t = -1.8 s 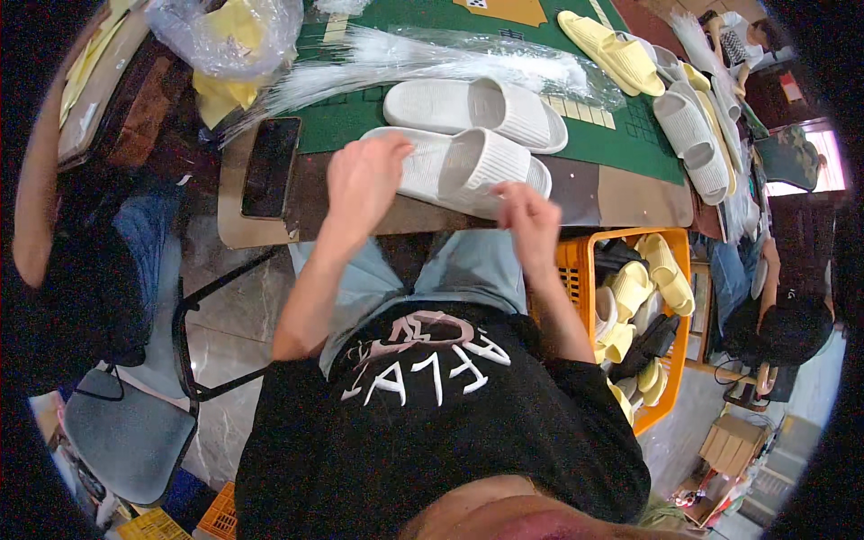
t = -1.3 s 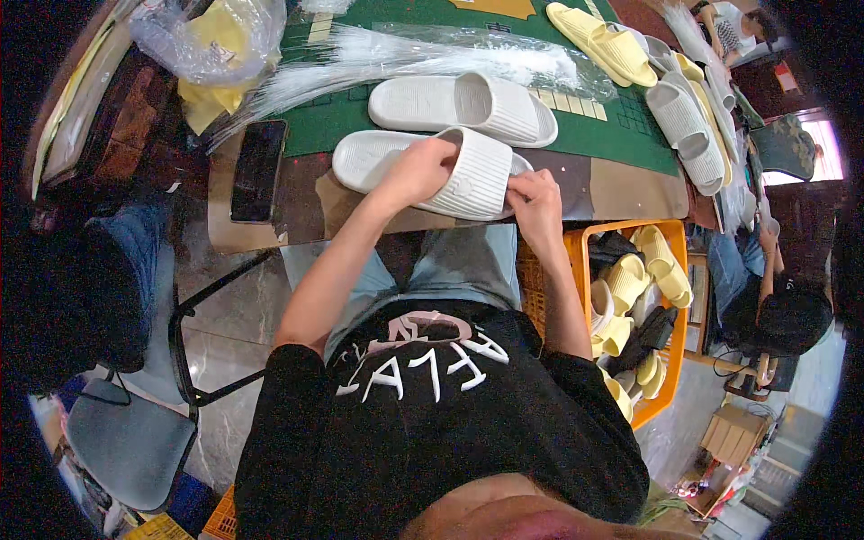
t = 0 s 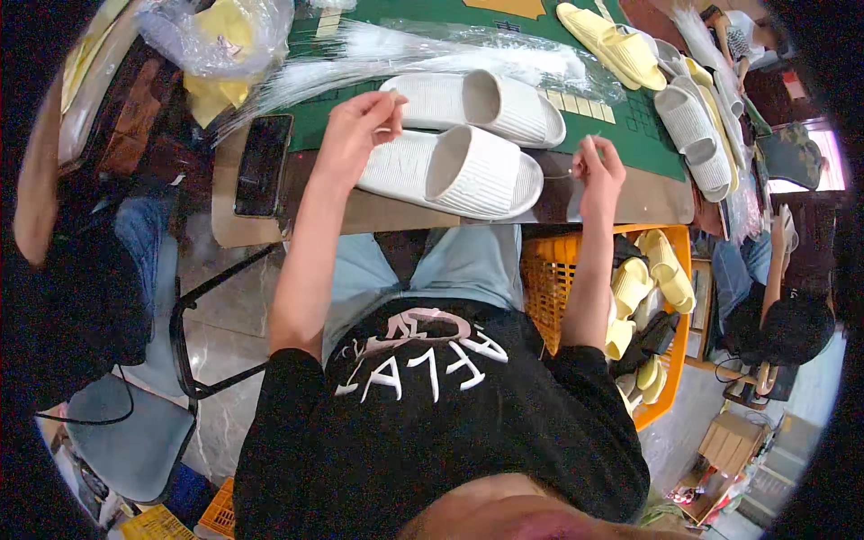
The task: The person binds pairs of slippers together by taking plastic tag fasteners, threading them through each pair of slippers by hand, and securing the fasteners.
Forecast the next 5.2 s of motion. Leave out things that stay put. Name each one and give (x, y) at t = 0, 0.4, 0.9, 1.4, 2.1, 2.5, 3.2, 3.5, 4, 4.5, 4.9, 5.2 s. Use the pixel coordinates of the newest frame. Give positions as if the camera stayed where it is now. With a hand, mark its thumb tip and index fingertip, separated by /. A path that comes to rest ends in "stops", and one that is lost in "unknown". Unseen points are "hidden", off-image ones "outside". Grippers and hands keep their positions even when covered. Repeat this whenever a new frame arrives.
white slipper: (473, 107) (473, 107) (442, 104) (440, 111) (445, 111) (435, 108) stops
clear plastic tag fastener: (551, 177) (535, 136) (517, 123) (517, 128) (522, 127) (528, 108) (520, 121) stops
left hand: (387, 99)/(401, 98) (452, 106)/(448, 105) (447, 100)/(448, 97) (463, 113)/(464, 110) (479, 120)/(479, 104) (500, 84)/(498, 83) (517, 111)/(518, 109) (515, 110)/(514, 111) (514, 108)/(509, 111) (514, 111)/(511, 116) stops
right hand: (587, 139)/(583, 143) (537, 129)/(536, 122) (518, 129)/(516, 123) (518, 135)/(517, 125) (518, 131)/(520, 130) (539, 126)/(540, 123) (522, 132)/(525, 123) (526, 128)/(526, 120) (524, 131)/(526, 122) stops

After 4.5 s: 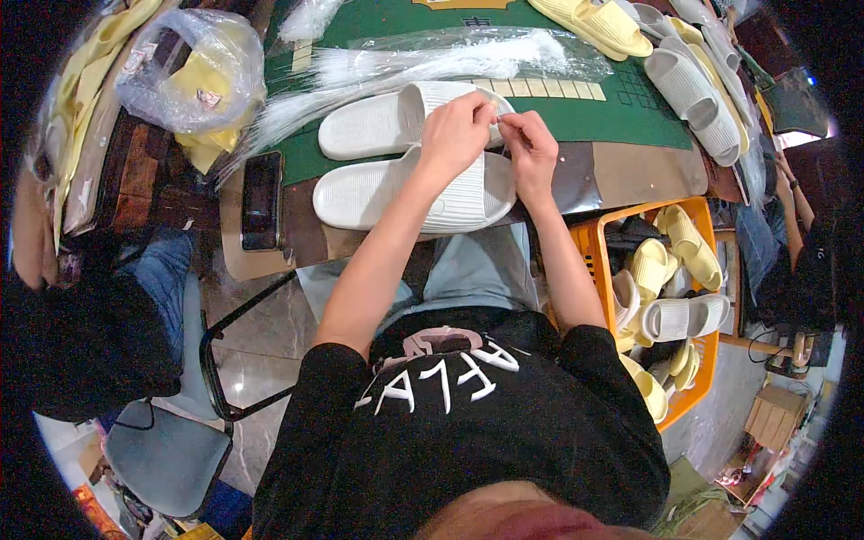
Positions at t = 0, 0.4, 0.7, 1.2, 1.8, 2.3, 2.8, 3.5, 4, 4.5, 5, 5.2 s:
white slipper: (421, 194) (421, 194) (421, 194) (421, 194) (421, 194) (421, 194) (421, 194) (421, 194) (421, 194) (421, 194) (417, 197) (425, 211)
white slipper: (412, 119) (412, 119) (412, 119) (412, 119) (412, 119) (412, 119) (412, 119) (412, 119) (412, 119) (412, 119) (412, 119) (419, 138)
left hand: (488, 108)/(488, 114) (489, 104)/(485, 115) (492, 106)/(486, 120) (492, 110)/(490, 127) (495, 117)/(488, 135) (495, 118)/(489, 138) (495, 117)/(484, 138) (489, 106)/(482, 109) (500, 113)/(488, 114) (508, 119)/(498, 117) (424, 172)/(423, 132) (432, 167)/(435, 157)
right hand: (504, 127)/(504, 119) (503, 127)/(504, 120) (503, 129)/(504, 123) (509, 128)/(503, 121) (512, 133)/(502, 126) (514, 131)/(506, 124) (514, 128)/(506, 125) (502, 127)/(502, 127) (502, 124)/(502, 122) (516, 125)/(511, 120) (547, 107)/(526, 109) (573, 121)/(552, 120)

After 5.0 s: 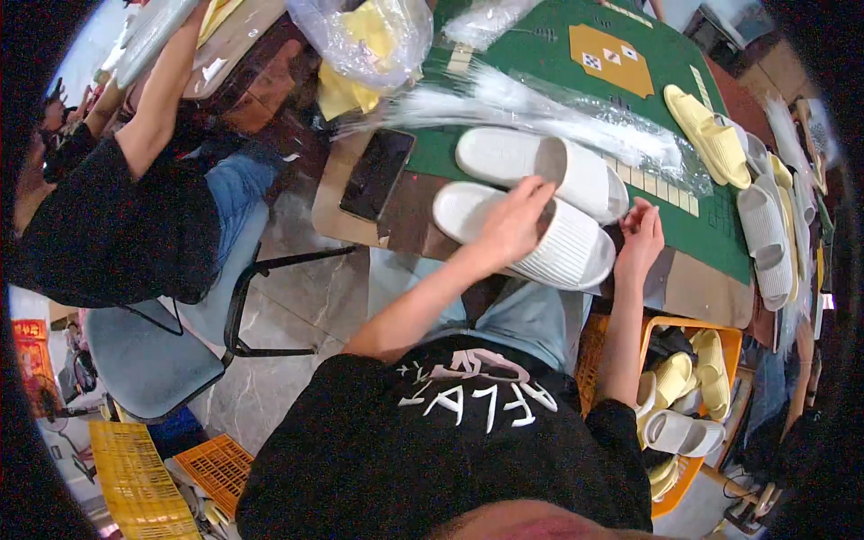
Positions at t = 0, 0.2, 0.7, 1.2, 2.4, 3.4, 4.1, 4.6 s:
white slipper: (527, 238) (529, 253) outside outside hidden hidden hidden hidden
white slipper: (544, 169) (546, 187) outside outside hidden hidden hidden hidden
black slipper: hidden hidden hidden hidden (728, 343) (482, 237) (513, 233) (513, 233)
black slipper: hidden hidden hidden hidden (743, 356) (662, 268) (574, 194) (571, 197)
left hand: (538, 219)/(552, 184) (548, 218)/(554, 211) outside (520, 130)/(532, 107) (549, 208)/(556, 202) (519, 271)/(541, 230) (488, 161)/(484, 150) (503, 127)/(503, 111)
right hand: (655, 207)/(636, 201) (668, 227)/(652, 220) (664, 233)/(649, 228) (658, 235)/(641, 234) (700, 386)/(708, 378) (714, 300)/(710, 280) (644, 209)/(640, 203) (638, 209)/(636, 204)

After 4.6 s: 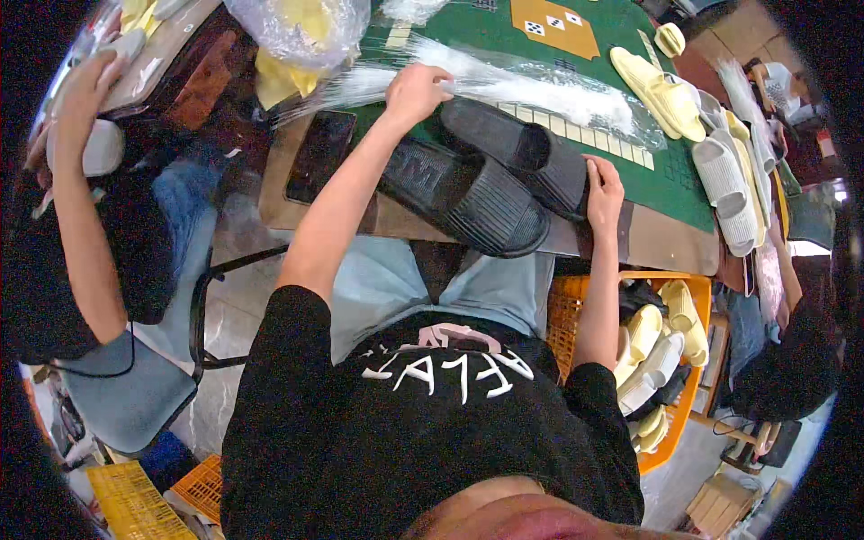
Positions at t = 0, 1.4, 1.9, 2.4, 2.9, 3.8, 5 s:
clear plastic tag fastener: hidden (348, 84) (352, 153) (364, 154) (412, 187) (549, 246) (559, 252)
left hand: (443, 94)/(442, 78) (316, 30)/(317, 37) (301, 105)/(305, 112) (297, 104)/(302, 111) (380, 121)/(379, 129) (420, 98)/(424, 105) (438, 111)/(441, 121)
right hand: (591, 162)/(588, 157) (589, 162)/(586, 155) (589, 205)/(582, 198) (543, 221)/(541, 214) (524, 228)/(534, 211) (597, 217)/(595, 219) (600, 228)/(589, 233)

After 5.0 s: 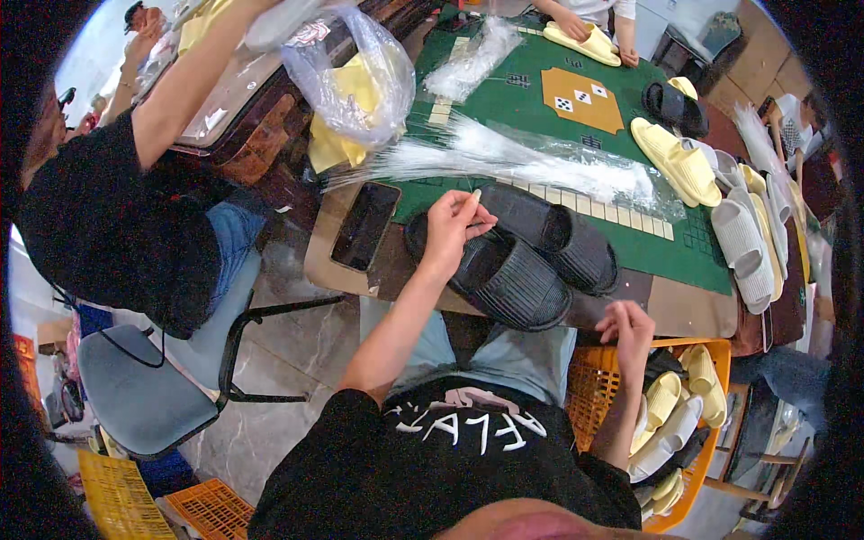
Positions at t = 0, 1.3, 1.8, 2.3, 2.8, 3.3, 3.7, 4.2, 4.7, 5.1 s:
black slipper: (551, 235) (524, 219) stops
clear plastic tag fastener: (578, 327) (581, 244) (584, 240) (604, 251) (594, 254) (595, 253) (595, 252) (590, 248) (596, 251) (604, 257)
left hand: (475, 194)/(477, 203) (535, 224)/(541, 220) (538, 224)/(539, 219) (559, 197)/(559, 191) (603, 245)/(602, 252) (594, 238)/(593, 247) (599, 244)/(595, 252) (591, 233)/(594, 248) (596, 246)/(596, 250) (601, 251)/(598, 253)
right hand: (618, 303)/(607, 308) (579, 254)/(583, 246) (578, 246)/(579, 243) (599, 264)/(603, 262) (597, 273)/(597, 262) (598, 269)/(597, 267) (597, 266)/(595, 264) (596, 263)/(593, 260) (594, 261)/(594, 260) (602, 266)/(598, 265)

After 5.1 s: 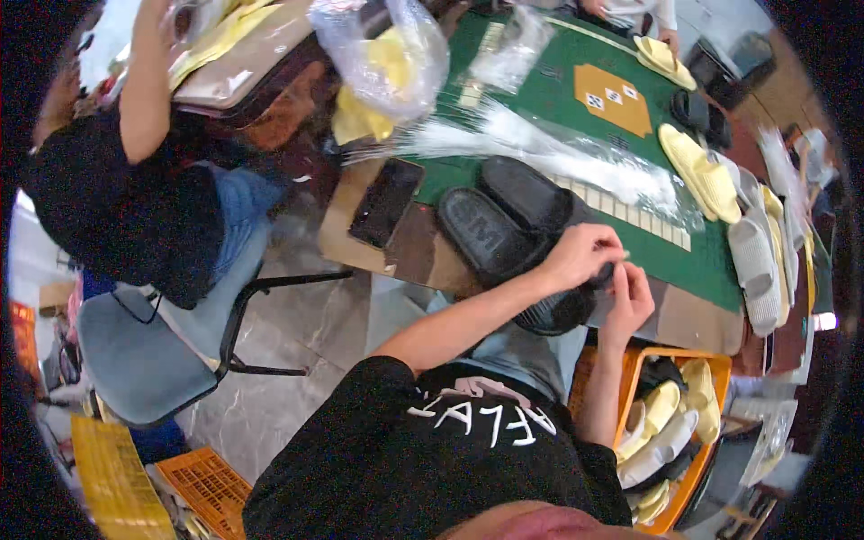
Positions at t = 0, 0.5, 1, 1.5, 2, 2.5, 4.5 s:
black slipper: (513, 259) (513, 259) (513, 259) (513, 271) (509, 152) outside hidden
black slipper: (548, 213) (548, 213) (548, 213) (552, 218) (521, 67) outside (470, 14)
clear plastic tag fastener: (622, 258) (624, 257) (617, 267) (599, 285) hidden hidden hidden
left hand: (622, 251)/(618, 253) (622, 253)/(615, 252) (616, 264)/(611, 260) (531, 254)/(553, 227) (501, 85)/(509, 75) outside (539, 243)/(542, 239)
right hand: (621, 267)/(617, 265) (623, 264)/(619, 260) (618, 270)/(612, 266) (644, 281)/(635, 275) (660, 293)/(653, 286) (652, 286)/(643, 281) (622, 472)/(624, 478)

